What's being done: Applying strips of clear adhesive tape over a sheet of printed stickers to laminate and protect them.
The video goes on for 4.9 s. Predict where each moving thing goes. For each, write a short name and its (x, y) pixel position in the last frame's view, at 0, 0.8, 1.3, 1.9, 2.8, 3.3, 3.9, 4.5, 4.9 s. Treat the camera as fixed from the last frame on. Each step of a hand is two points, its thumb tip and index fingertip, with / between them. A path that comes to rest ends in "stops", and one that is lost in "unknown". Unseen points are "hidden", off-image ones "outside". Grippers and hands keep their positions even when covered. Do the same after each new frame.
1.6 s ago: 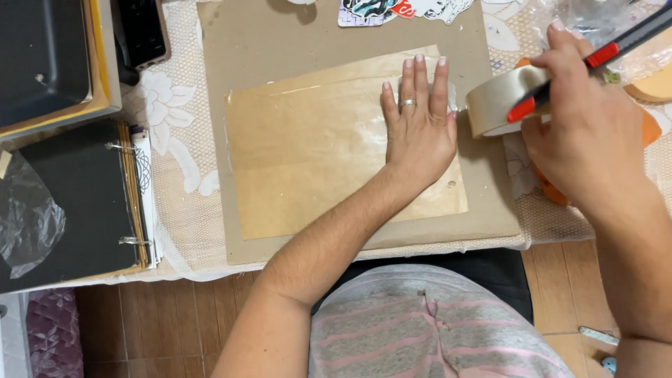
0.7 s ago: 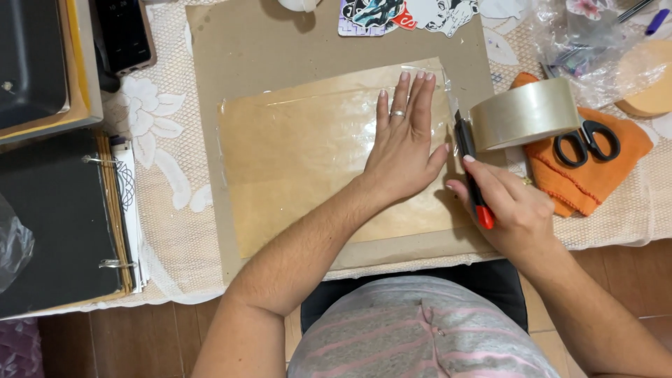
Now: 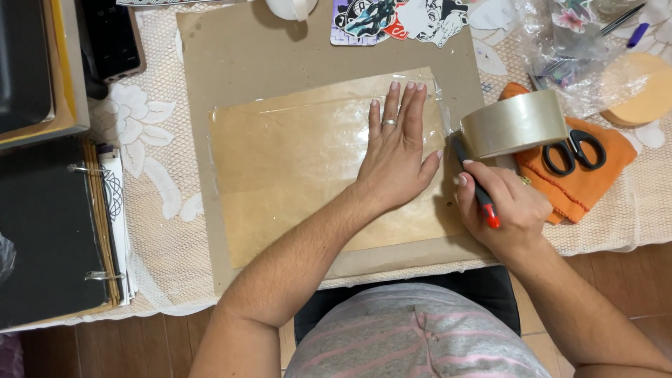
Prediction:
roll of clear packing tape: (513, 123) (513, 123) (521, 114) (568, 15) (538, 54) (520, 76) (475, 135) (469, 142) (469, 136)
black and red utility knife: (476, 182) (644, 97) (617, 50) outside (623, 82) (594, 108) (591, 73) (589, 97) (580, 103)
left hand: (436, 154)/(421, 88) (447, 150)/(422, 90) (447, 153)/(422, 91) (455, 100)/(423, 43) (202, 83)/(141, 55) (244, 131)/(236, 107) (387, 151)/(387, 126) (363, 134)/(354, 108) (259, 66)/(262, 66)
right hand: (467, 173)/(468, 166) (532, 154)/(589, 115) (574, 136)/(598, 91) (589, 48)/(665, 18) unknown

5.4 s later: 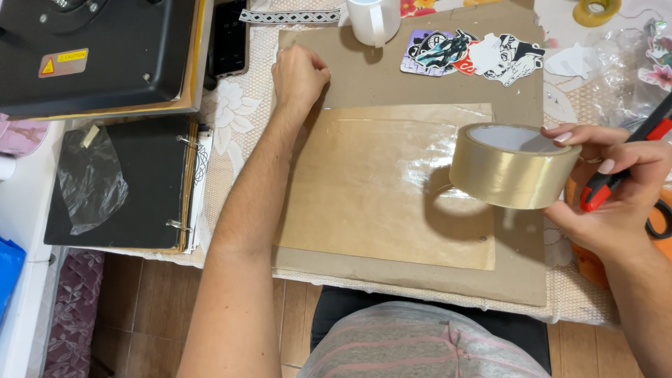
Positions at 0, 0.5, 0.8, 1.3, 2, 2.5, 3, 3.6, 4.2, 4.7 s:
roll of clear packing tape: (514, 164) (520, 158) (532, 148) (538, 188) (540, 177) (539, 178) (541, 175) (541, 178) (554, 159) (621, 173)
black and red utility knife: (637, 145) (637, 153) (641, 159) (631, 181) outside outside outside outside outside outside
left hand: (318, 73)/(325, 73) (316, 59)/(324, 56) (296, 107)/(304, 97) (269, 122)/(291, 99) (463, 190)/(466, 177) (464, 175)/(464, 167) (464, 170)/(462, 161) (469, 166)/(441, 121) (427, 160)/(424, 154) (249, 177)/(244, 175)
right hand: (537, 196)/(612, 170) (544, 187)/(620, 168) (550, 177)/(630, 160) (559, 154)/(594, 153) (563, 151)/(637, 161) (573, 148)/(637, 164) (563, 163)/(641, 171) (580, 165)/(640, 177) (592, 150)/(648, 162) (662, 170)/outside

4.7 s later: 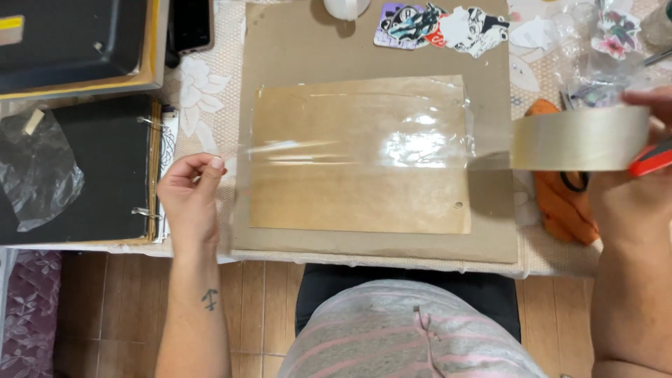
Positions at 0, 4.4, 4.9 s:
left hand: (224, 161)/(217, 159) (256, 156)/(203, 131) (239, 158)/(193, 132)

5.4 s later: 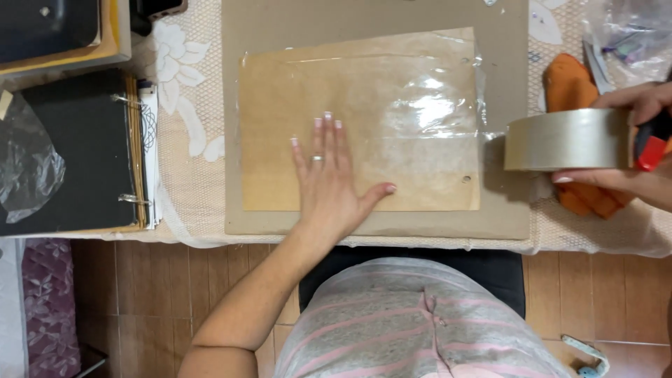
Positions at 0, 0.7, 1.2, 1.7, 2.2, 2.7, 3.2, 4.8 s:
roll of clear packing tape: (568, 140) (544, 144) (548, 145) (548, 145) (548, 145) (564, 131) (575, 125) outside
black and red utility knife: (653, 142) (641, 88) (532, 254) (491, 204) (552, 296) outside outside (598, 5)
left hand: (397, 184)/(339, 124) (476, 236)/(487, 155) (445, 241)/(467, 163) (444, 244)/(470, 165) (443, 242)/(470, 166) (444, 239)/(479, 168) (443, 237)/(479, 167) (344, 58)/(330, 27)
right hand: (563, 179)/(607, 121) (544, 191)/(603, 125) (532, 261)/(527, 237) (482, 193)/(487, 191) (537, 285)/(535, 261) (611, 166)/(662, 116) (629, 148)/outside (558, 50)/(571, 27)

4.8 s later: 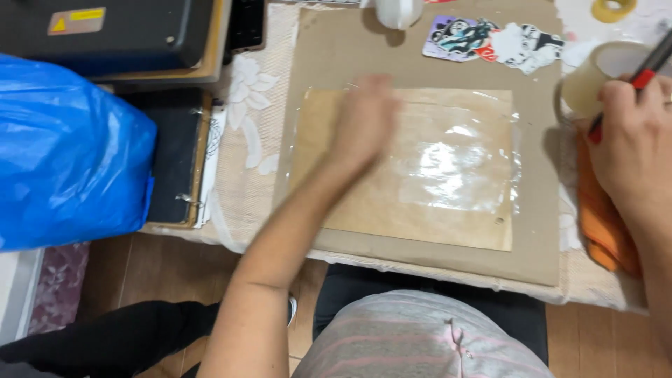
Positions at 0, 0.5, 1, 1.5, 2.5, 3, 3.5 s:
roll of clear packing tape: (607, 77) (618, 92) stops
black and red utility knife: (634, 86) (552, 83) (533, 99) (535, 97) (528, 97) (551, 90) (563, 84)
left hand: (398, 103)/(390, 76) (308, 83)/(310, 91) (302, 90)/(306, 94) (302, 81)/(304, 85) (306, 81)/(307, 89) (323, 102)/(313, 101) (314, 115)/(321, 98)
right hand: (595, 119)/(609, 101) (494, 128)/(521, 102) (481, 138)/(505, 115) (481, 138)/(506, 111) (481, 131)/(498, 109) (512, 118)/(524, 93) (523, 103)/(537, 81)

